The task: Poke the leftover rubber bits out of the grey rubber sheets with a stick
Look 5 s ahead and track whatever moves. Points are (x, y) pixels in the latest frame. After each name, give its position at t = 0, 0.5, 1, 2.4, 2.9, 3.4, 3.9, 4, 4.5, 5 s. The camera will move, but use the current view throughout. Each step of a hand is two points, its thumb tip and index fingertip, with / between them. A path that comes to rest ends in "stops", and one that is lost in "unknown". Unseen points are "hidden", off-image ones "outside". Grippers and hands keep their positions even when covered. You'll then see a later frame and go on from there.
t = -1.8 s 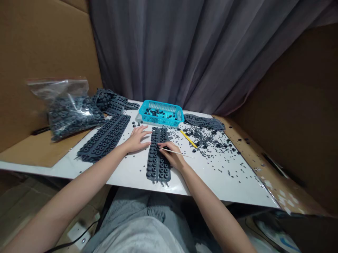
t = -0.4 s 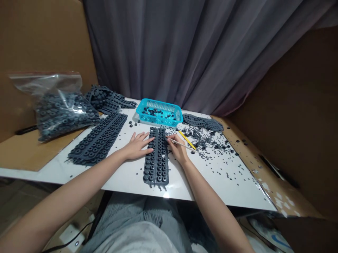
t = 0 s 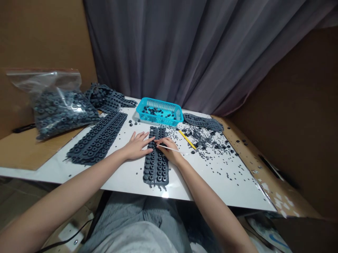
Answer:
thin white stick: (171, 149) (179, 140) (173, 144) (171, 142) (173, 138) (171, 140) (171, 135) (171, 135) (176, 131) (172, 133)
right hand: (157, 145)/(156, 145) (168, 134)/(166, 133) (158, 142)/(156, 142) (157, 139)/(155, 138) (159, 136)/(158, 136) (160, 133)/(158, 133) (158, 133)/(158, 134) (158, 133)/(157, 133) (163, 128)/(162, 128) (159, 130)/(158, 131)

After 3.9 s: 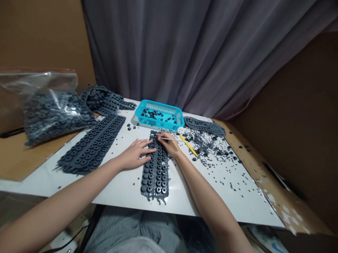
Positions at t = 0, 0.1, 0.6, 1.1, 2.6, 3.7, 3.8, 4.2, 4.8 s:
right hand: (158, 138)/(157, 139) (158, 138)/(157, 138) (163, 132)/(161, 133) (158, 135)/(157, 136) (159, 133)/(158, 134) (155, 138)/(155, 138) (155, 138)/(155, 138) (155, 135)/(153, 135) (158, 138)/(158, 137)

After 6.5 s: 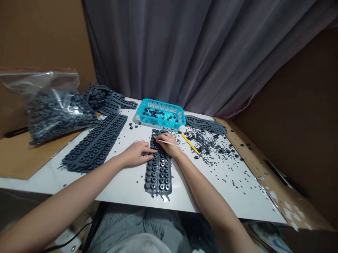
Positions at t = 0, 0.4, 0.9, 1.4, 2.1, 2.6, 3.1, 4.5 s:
thin white stick: (170, 143) (169, 143) (172, 138) (183, 139) (171, 150) (172, 154) (190, 144) (176, 148)
left hand: (153, 156)/(157, 153) (153, 156)/(157, 152) (152, 156)/(158, 152) (151, 152)/(155, 149) (149, 151)/(148, 150) (149, 152)/(149, 148) (149, 151)/(149, 149) (152, 160)/(147, 158)
right hand: (156, 141)/(154, 139) (156, 143)/(155, 142) (161, 134)/(159, 133) (167, 135)/(166, 136) (155, 150)/(154, 149) (156, 146)/(153, 145) (177, 137)/(175, 138) (158, 146)/(155, 146)

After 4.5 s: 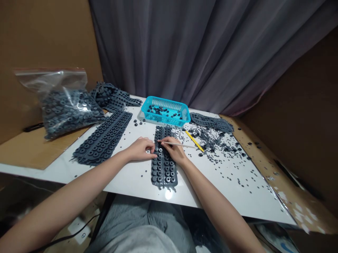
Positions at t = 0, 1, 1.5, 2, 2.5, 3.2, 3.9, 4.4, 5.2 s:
thin white stick: (180, 145) (177, 152) (179, 155) (178, 155) (185, 152) (180, 152) (185, 157) (181, 155) (183, 164)
right hand: (162, 142)/(159, 142) (160, 152)/(159, 152) (160, 151)/(157, 149) (159, 154)/(157, 153) (169, 140)/(166, 139) (160, 156)/(158, 155) (166, 147)/(163, 146) (160, 159)/(159, 159) (161, 162)/(159, 161)

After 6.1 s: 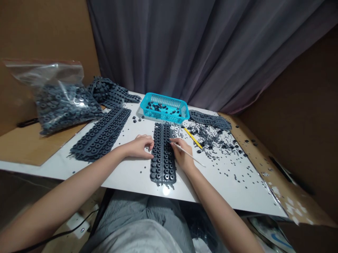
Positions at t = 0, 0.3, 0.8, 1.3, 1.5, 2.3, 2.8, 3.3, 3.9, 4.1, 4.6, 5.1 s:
thin white stick: (189, 154) (186, 155) (182, 163) (180, 171) (179, 174) (196, 156) (199, 150) (182, 172) (179, 182) (181, 183) (188, 173) (184, 179)
left hand: (152, 156)/(149, 150) (152, 158)/(151, 152) (151, 160)/(151, 152) (151, 159)/(152, 152) (151, 159)/(152, 152) (151, 160)/(151, 152) (153, 157)/(151, 158) (148, 180)/(156, 170) (147, 181)/(154, 173) (147, 181)/(155, 173) (146, 182)/(154, 178) (146, 183)/(155, 178)
right hand: (173, 143)/(170, 141) (165, 154)/(163, 154) (159, 163)/(157, 162) (158, 161)/(156, 161) (157, 161)/(155, 160) (177, 142)/(174, 140) (179, 143)/(177, 143) (158, 168)/(157, 168) (158, 166)/(154, 167) (160, 162)/(156, 162) (163, 168)/(161, 167) (159, 173)/(156, 173)

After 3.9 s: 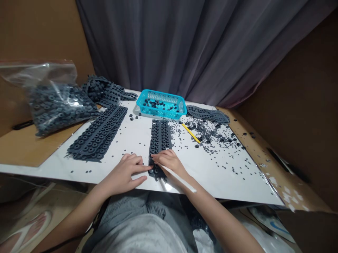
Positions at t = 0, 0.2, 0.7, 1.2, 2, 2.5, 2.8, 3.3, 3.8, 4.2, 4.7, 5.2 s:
thin white stick: (177, 177) (179, 177) (185, 167) (182, 173) (180, 180) (187, 169) (183, 173) (182, 191) (182, 190) (184, 175) (181, 186) (180, 187)
left hand: (146, 177)/(153, 170) (146, 177)/(153, 169) (144, 179)/(153, 174) (145, 179)/(153, 174) (145, 179)/(152, 177) (143, 175)/(147, 174) (144, 182)/(152, 179) stops
right hand: (155, 162)/(152, 163) (158, 158)/(154, 158) (160, 164)/(159, 163) (157, 169)/(154, 169) (160, 158)/(157, 159) (161, 166)/(159, 166) (157, 175)/(156, 175) (154, 174)/(154, 174) (155, 173)/(152, 173) (158, 176)/(156, 175) (155, 174)/(152, 174) (155, 166)/(152, 165)

